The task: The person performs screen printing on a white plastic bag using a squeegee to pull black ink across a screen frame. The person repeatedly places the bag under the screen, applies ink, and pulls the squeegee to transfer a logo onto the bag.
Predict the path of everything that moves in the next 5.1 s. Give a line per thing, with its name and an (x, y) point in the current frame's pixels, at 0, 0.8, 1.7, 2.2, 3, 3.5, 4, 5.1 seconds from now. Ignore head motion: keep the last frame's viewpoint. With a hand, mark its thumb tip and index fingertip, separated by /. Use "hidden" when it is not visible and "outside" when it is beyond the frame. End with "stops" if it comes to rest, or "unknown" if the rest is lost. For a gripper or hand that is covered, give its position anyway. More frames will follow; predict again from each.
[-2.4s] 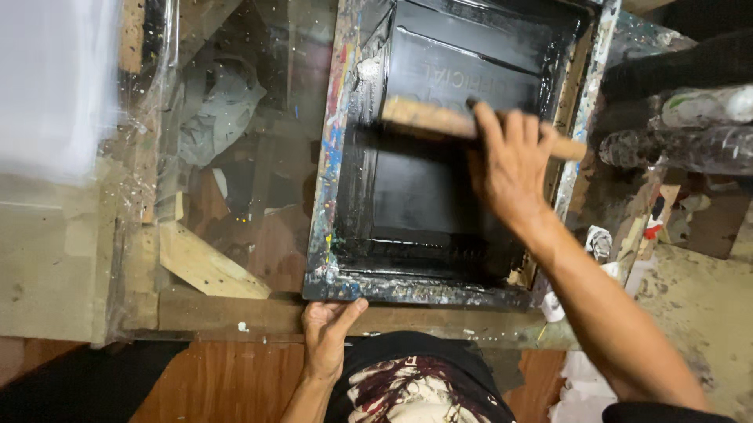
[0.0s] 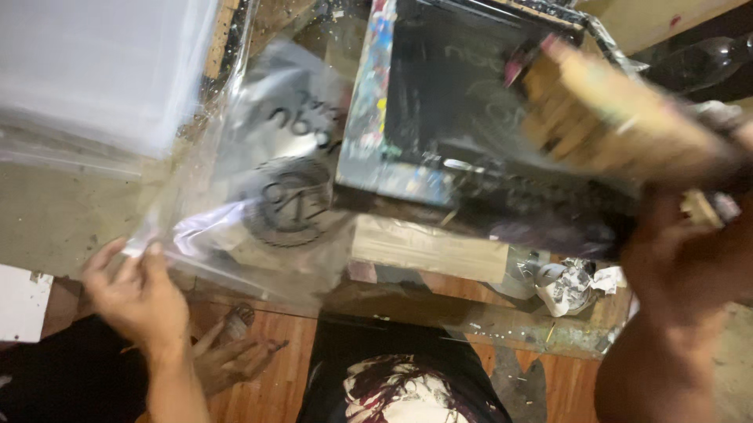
wooden squeegee: hidden (465, 222) (489, 40) (539, 223) (719, 2) hidden hidden (466, 231)
paint-spattered screen printing frame: hidden (458, 142) (460, 142) (484, 124) (548, 79) hidden hidden (461, 145)
clear plastic bag: (271, 182) (132, 336) hidden hidden hidden hidden hidden hidden
clear plastic bag: (429, 249) hidden hidden hidden (436, 213) (435, 216) (237, 164) (206, 155)
left hand: (165, 252)/(125, 253) (374, 287)/(359, 285) (373, 289)/(362, 302) (405, 334)/(367, 277) (371, 233)/(365, 238) (380, 243)/(375, 232) (143, 237)/(108, 220) (386, 295)/(363, 294)

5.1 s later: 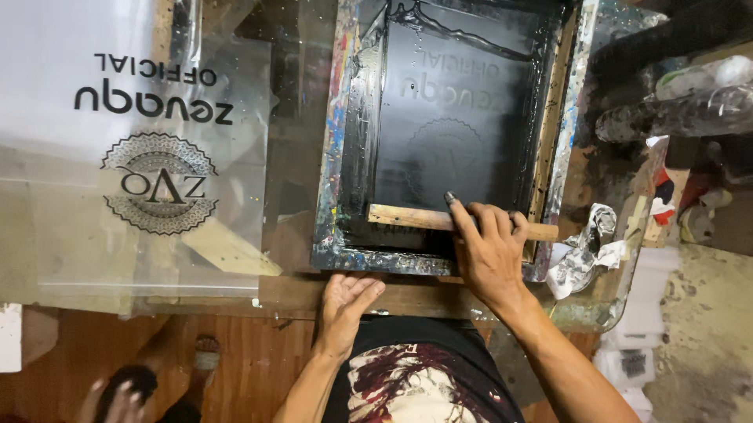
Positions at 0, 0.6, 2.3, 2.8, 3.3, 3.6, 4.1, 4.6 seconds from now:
wooden squeegee: (462, 223) (476, 91) outside outside (643, 182) (531, 194) outside (489, 79)
paint-spattered screen printing frame: (453, 123) (452, 120) (535, 59) (548, 71) (501, 93) (465, 113) (452, 118) (454, 115)
clear plastic bag: hidden hidden (433, 209) (359, 206) (212, 198) (170, 253) hidden hidden
left hand: (380, 292)/(356, 292) (377, 289)/(376, 298) (356, 241)/(356, 238) (268, 253)/(240, 247) (278, 306)/(213, 275) (387, 312)/(355, 300) (377, 298)/(357, 287) (377, 298)/(353, 299)
right hand: (459, 236)/(455, 205) (474, 117)/(469, 71) outside outside (673, 219)/(728, 211) (548, 221)/(555, 190) (518, 11)/outside (489, 98)/(474, 65)

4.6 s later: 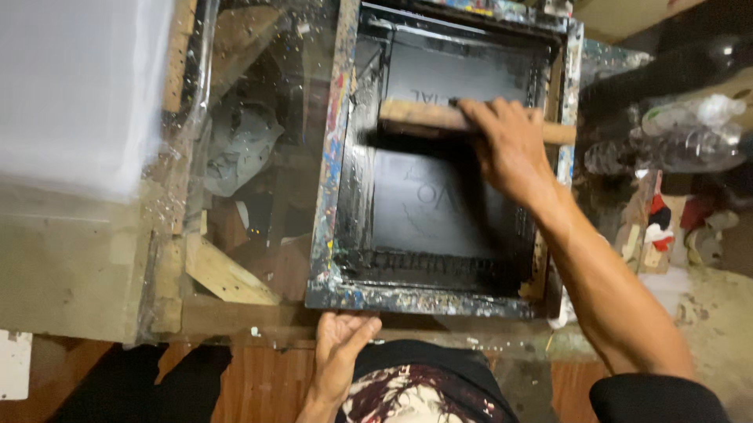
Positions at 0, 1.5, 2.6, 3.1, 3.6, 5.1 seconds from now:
wooden squeegee: (476, 123) (476, 55) (715, 74) (738, 63) (656, 201) (468, 149)
paint-spattered screen printing frame: (447, 153) (443, 154) (518, 111) (519, 107) (486, 159) (447, 156)
clear plastic bag: (440, 293) (440, 293) (440, 293) (420, 289) (230, 220) hidden
left hand: (374, 330)/(351, 331) (371, 309)/(343, 339) (366, 281)/(343, 256) (347, 281)/(344, 273) (138, 314)/(96, 318) (370, 313)/(356, 334)
right hand: (477, 141)/(463, 112) (467, 87)/(468, 40) (710, 160)/outside (727, 166)/(750, 114) (699, 238)/(751, 209) (458, 167)/(467, 129)

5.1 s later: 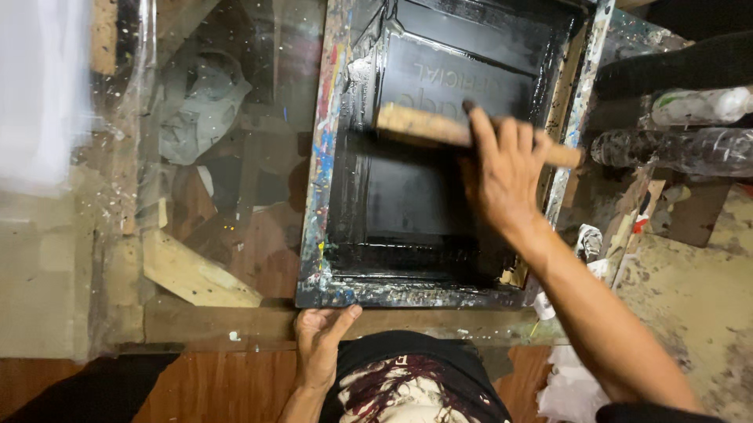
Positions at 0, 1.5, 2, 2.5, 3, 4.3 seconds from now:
wooden squeegee: (478, 137) outside outside outside outside (460, 249)
paint-spattered screen printing frame: (449, 141) (583, 112) (572, 128) (566, 137) (565, 158) (450, 147)
clear plastic bag: (429, 246) (429, 246) (429, 246) (429, 246) (399, 256) outside
left hand: (360, 313)/(346, 337) (353, 278)/(333, 262) (364, 281)/(346, 271) (361, 292)/(360, 276) (307, 296)/(299, 276) (357, 315)/(343, 312)
right hand: (464, 158)/(479, 115) outside outside outside outside (452, 263)/(446, 232)

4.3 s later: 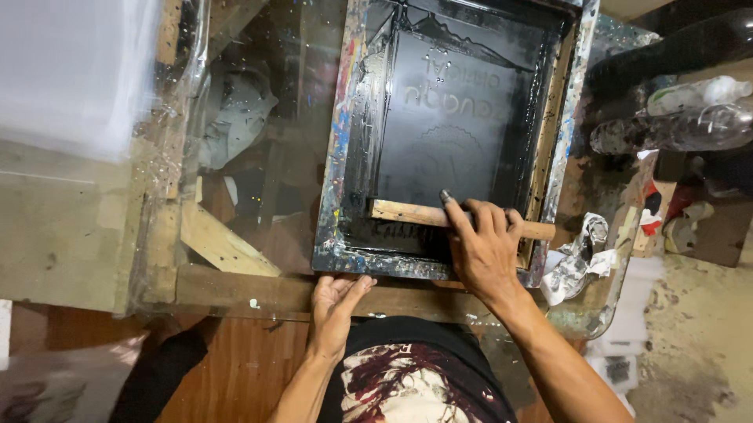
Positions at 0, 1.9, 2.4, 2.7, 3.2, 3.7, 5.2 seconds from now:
wooden squeegee: (462, 220) outside outside outside (662, 146) (502, 228) (491, 37)
paint-spattered screen printing frame: (453, 132) (535, 68) (548, 52) (545, 61) (504, 108) (463, 126) (452, 124)
clear plastic bag: hidden (435, 214) (434, 203) (389, 209) (169, 170) (160, 198) hidden
left hand: (367, 287)/(354, 285) (370, 264)/(342, 225) (357, 244)/(359, 239) (310, 239)/(292, 235) (52, 302)/(10, 313) (376, 308)/(342, 313) (367, 286)/(366, 291)
right hand: (455, 235)/(449, 203) (724, 141)/outside outside outside (693, 199)/outside (500, 250)/(500, 217) (485, 76)/(497, 17)

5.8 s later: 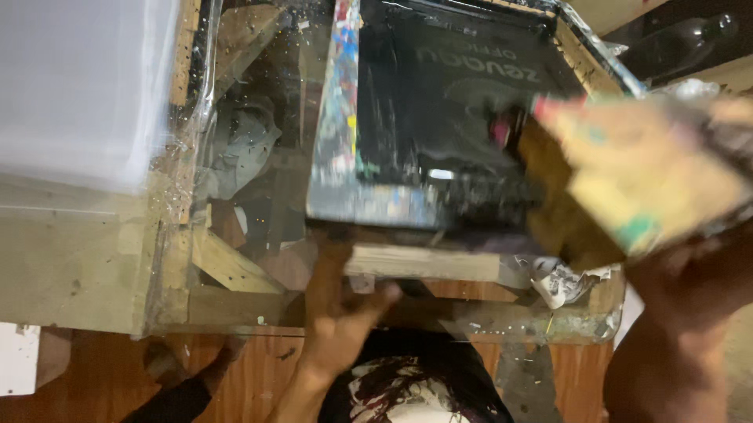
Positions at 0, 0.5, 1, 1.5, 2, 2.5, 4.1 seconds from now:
wooden squeegee: (641, 170) (707, 32) (699, 42) (678, 76) (549, 210) (463, 235) (511, 211)
paint-spattered screen printing frame: (471, 112) (507, 99) (500, 99) (494, 112) (461, 148) (440, 152) (456, 134)
clear plastic bag: (424, 262) (428, 225) (428, 229) (256, 209) (193, 256) (87, 414) hidden
left hand: (394, 293)/(367, 253) (357, 255)/(352, 255) (377, 267)/(373, 257) (183, 290)/(140, 278) (320, 337)/(272, 298) (377, 307)/(349, 317) (393, 354)/(359, 291)
right hand: (717, 191)/(709, 134) (716, 103)/(709, 58) (710, 105)/(714, 88) (697, 117)/(730, 98) (572, 236)/(594, 211) (458, 248)/(450, 219) (553, 231)/(544, 189)

